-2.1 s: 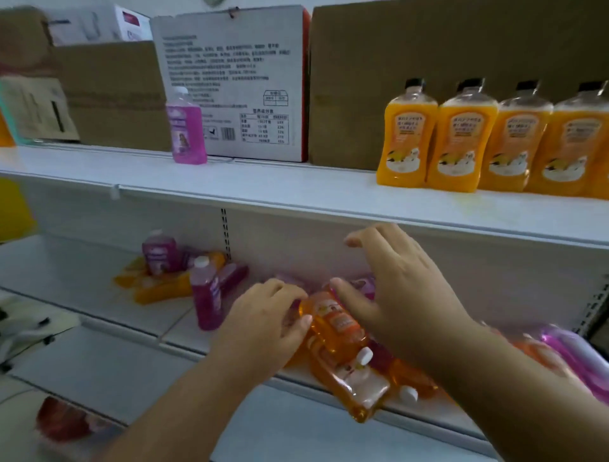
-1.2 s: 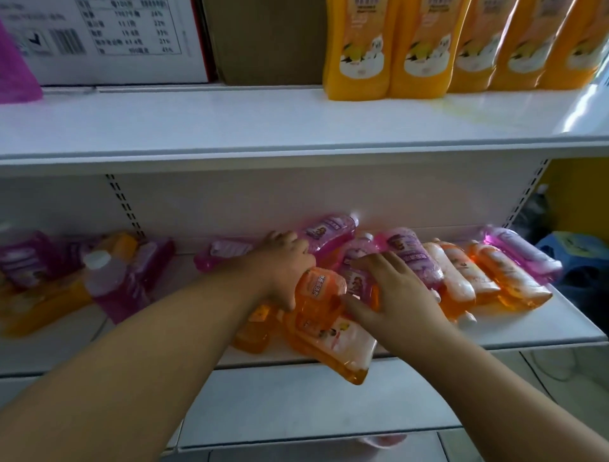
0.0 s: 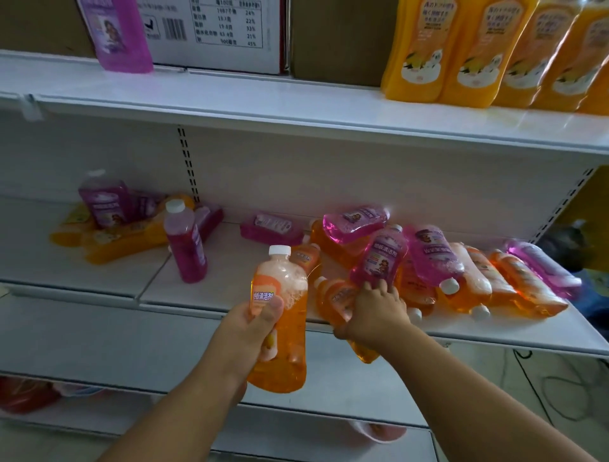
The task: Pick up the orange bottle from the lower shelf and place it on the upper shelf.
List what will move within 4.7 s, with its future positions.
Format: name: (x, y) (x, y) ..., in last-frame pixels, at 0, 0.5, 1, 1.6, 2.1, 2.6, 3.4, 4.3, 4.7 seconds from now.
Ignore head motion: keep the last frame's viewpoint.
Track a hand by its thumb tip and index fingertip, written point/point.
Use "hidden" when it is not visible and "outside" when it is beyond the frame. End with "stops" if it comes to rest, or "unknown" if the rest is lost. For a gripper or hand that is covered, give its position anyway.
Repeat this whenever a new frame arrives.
orange bottle with white cap: (279, 322) (238, 327) outside outside outside outside outside outside outside
orange bottle with white cap: (346, 316) (301, 285) outside outside outside outside outside outside outside
left hand: (278, 291)/(279, 305) (259, 313)/(232, 288) outside outside outside outside outside outside outside
right hand: (332, 332)/(361, 287) (289, 276)/(294, 257) outside outside outside outside outside outside outside

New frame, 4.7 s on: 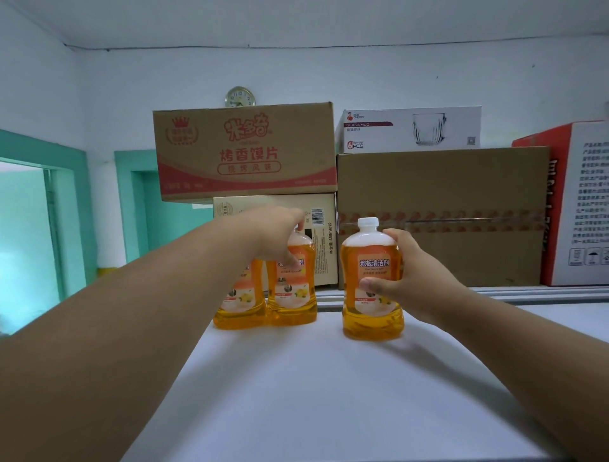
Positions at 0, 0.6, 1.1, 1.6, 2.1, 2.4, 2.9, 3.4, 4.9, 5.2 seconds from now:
orange bottle with white cap: (372, 281) (354, 274) (345, 272) (338, 276) (338, 276) (338, 276) (338, 276) (338, 276) (338, 276) hidden
left hand: (299, 265)/(301, 227) (327, 366)/(306, 338) (328, 367)/(303, 342) (334, 366)/(313, 331) outside/(598, 395) unknown
right hand: (360, 281)/(378, 232) (339, 276)/(359, 229) (328, 275)/(351, 231) (338, 285)/(363, 223) outside unknown

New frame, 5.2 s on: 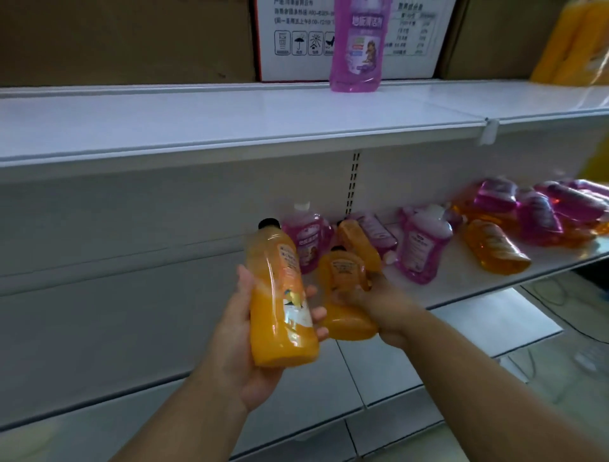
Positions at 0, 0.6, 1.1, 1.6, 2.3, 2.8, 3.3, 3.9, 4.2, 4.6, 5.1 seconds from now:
orange bottle with black cap: (281, 297) (608, 284) outside outside outside outside outside outside outside outside outside
orange bottle with black cap: (346, 293) outside outside outside outside outside outside outside outside stops
left hand: (258, 265)/(301, 281) outside outside outside outside outside outside outside outside outside outside
right hand: (331, 298)/(337, 271) outside outside outside outside outside outside outside outside outside outside

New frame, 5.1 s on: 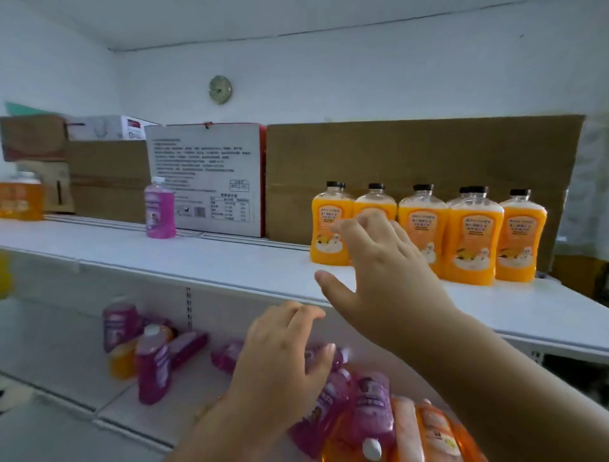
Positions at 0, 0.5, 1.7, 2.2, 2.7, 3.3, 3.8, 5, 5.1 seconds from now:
orange bottle with white cap: hidden (211, 403) (248, 411) (285, 412) (389, 416) (416, 422) (411, 426) outside outside
orange bottle with white cap: (480, 461) (480, 461) (480, 461) (480, 459) (480, 457) outside outside outside outside
left hand: (330, 345)/(323, 319) (240, 452)/(242, 424) (245, 386)/(262, 406) (302, 425)/(299, 388) (415, 425)/(395, 396) (435, 423)/(415, 401) (435, 432)/(406, 396) outside outside
right hand: (315, 269)/(331, 223) (218, 391)/(247, 344) (299, 407)/(321, 381) (395, 447)/(405, 417) outside/(485, 459) outside outside/(503, 455) outside outside

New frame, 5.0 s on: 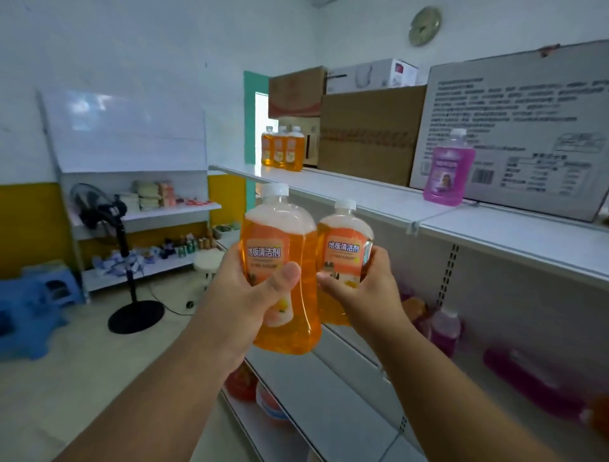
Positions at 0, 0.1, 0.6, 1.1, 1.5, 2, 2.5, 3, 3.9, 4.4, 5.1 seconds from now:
orange bottle with white cap: (280, 272) (268, 255) (227, 186) (268, 153) (312, 152) (340, 166) (337, 166) (337, 164) (341, 161) stops
orange bottle with white cap: (344, 264) (326, 237) (270, 146) (276, 129) (294, 123) (300, 141) (305, 152) (307, 152) (318, 152) (319, 152) (298, 146)
left hand: (299, 273)/(276, 240) (278, 243)/(263, 225) (213, 159)/(213, 158) (239, 132)/(248, 130) (286, 134)/(289, 131) (313, 153)/(313, 136) (309, 146)/(319, 126) (311, 145)/(322, 128) (283, 174)/(295, 171) (284, 173)/(296, 174) (281, 163)/(295, 162)
right hand: (315, 275)/(350, 248) (306, 245)/(337, 224) (260, 152)/(283, 138) (270, 123)/(300, 117) (289, 119)/(311, 111) (298, 144)/(320, 135) (302, 155)/(324, 146) (308, 155)/(328, 137) (317, 154)/(336, 133) (319, 154)/(336, 132) (298, 153)/(311, 132)

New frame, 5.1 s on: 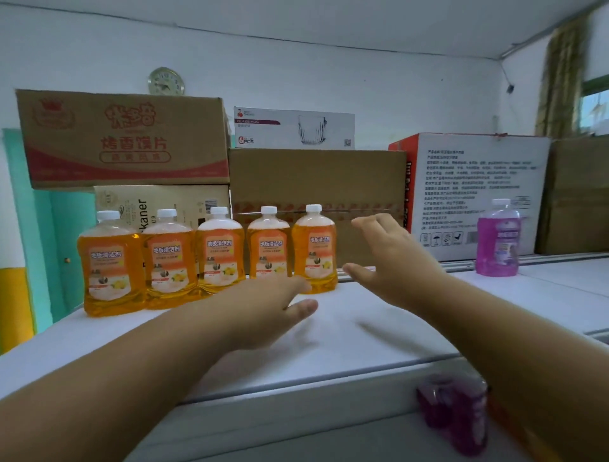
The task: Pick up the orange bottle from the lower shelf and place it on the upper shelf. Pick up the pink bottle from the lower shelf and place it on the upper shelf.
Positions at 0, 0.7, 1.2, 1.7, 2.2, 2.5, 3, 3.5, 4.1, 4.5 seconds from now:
pink bottle with white cap: hidden hidden (603, 387) (603, 387) (603, 387) (603, 387) (590, 383) (601, 407) outside outside
left hand: (318, 302)/(314, 286) outside outside outside outside/(579, 415) outside outside outside outside/(607, 403) outside
right hand: (342, 266)/(352, 221) outside outside outside outside outside (589, 395)/(568, 377) (607, 399)/(591, 398) outside/(604, 397) outside

